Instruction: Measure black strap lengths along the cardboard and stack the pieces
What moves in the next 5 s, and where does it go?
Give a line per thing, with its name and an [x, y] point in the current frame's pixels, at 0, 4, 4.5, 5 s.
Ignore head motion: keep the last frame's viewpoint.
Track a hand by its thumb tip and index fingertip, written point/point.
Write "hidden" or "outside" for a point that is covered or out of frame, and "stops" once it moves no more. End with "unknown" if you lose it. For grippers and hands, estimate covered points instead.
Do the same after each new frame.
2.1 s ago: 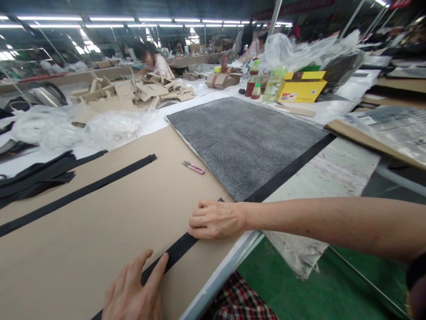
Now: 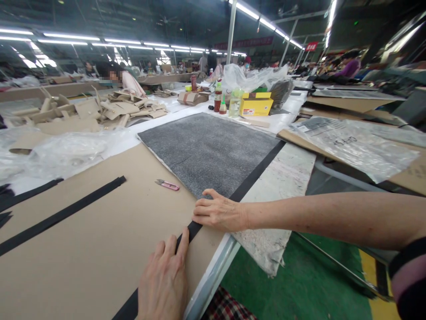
long black strap: [182, 241] [90, 202] stops
right hand: [202, 219]/[200, 221] [236, 202]/[225, 197] unknown

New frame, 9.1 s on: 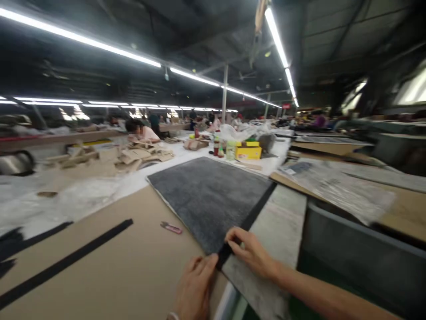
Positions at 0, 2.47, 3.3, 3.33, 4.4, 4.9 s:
long black strap: [254, 213] outside hidden hidden hidden outside
left hand: [212, 279]/[221, 261] outside unknown

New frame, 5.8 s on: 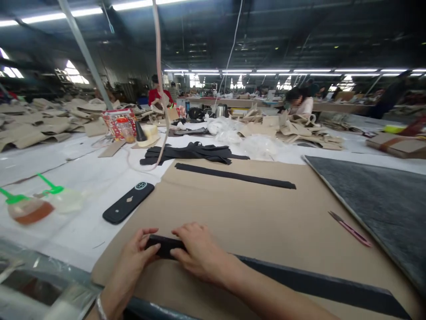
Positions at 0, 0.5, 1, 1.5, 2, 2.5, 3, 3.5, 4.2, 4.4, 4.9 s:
long black strap: [270, 272] [250, 266] [244, 264] [242, 264] [240, 262] [239, 262] [249, 265] [262, 267] [267, 267] [267, 269] [266, 271]
left hand: [164, 241]/[158, 230] [148, 263]/[161, 248] [147, 264]/[155, 244] [146, 264]/[154, 244] [142, 261]/[153, 244] [139, 260]/[151, 244] [140, 259]/[154, 246] [145, 254]/[162, 241] [147, 256]/[172, 243] stops
right hand: [176, 250]/[172, 236] [167, 243]/[163, 241] [165, 243]/[157, 243] [166, 248]/[158, 248] [164, 250]/[155, 245] [163, 250]/[153, 242] [171, 247]/[168, 247] [176, 253]/[175, 252] [190, 257]/[186, 254] [196, 258]/[194, 257] [220, 264]/[216, 263]

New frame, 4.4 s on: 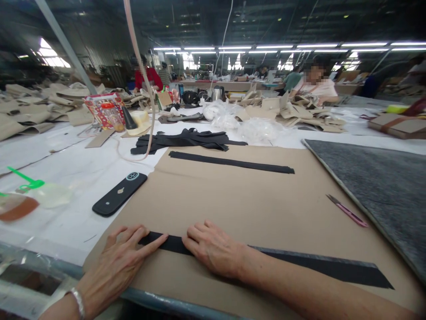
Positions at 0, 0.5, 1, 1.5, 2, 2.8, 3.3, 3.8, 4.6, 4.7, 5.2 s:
long black strap: [265, 255] [262, 257] [251, 256] [244, 257] [241, 257] [246, 260] [264, 264] [278, 266] [315, 274] [320, 276] [335, 280]
left hand: [140, 247]/[168, 235] [139, 248]/[167, 236] [196, 257]/[214, 238] [203, 262]/[221, 244] [198, 260]/[227, 247] [256, 271]/[268, 257] [247, 268]/[283, 260] [252, 265]/[278, 258] [299, 278]/[341, 274] [299, 278]/[345, 277] [299, 276]/[353, 281]
right hand: [192, 248]/[189, 247] [216, 253]/[212, 251] [222, 254]/[221, 253] [241, 259]/[242, 261] [256, 264]/[256, 265] [282, 270]/[282, 271] [310, 276]/[309, 278] [338, 283]/[336, 286] [374, 292]/[367, 291] [383, 294]/[374, 293] [423, 306]/[412, 306]

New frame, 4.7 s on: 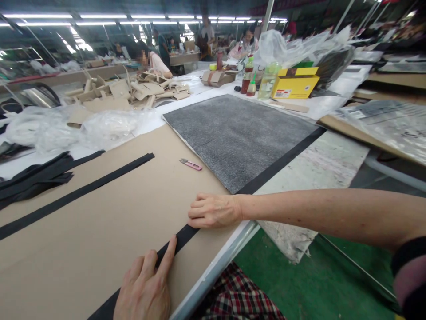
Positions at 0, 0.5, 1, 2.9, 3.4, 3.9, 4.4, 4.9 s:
long black strap: [171, 248] [181, 239] [97, 319] [46, 208] [60, 197] [122, 173] stops
left hand: [153, 272]/[174, 238] [153, 270]/[178, 236] [153, 278]/[164, 245] outside unknown
right hand: [196, 225]/[199, 224] [212, 211]/[214, 211] [190, 244]/[167, 242] [126, 162]/[120, 164] [136, 172]/[125, 160] [252, 197]/[243, 190] [245, 196]/[245, 194] [251, 191]/[249, 191]

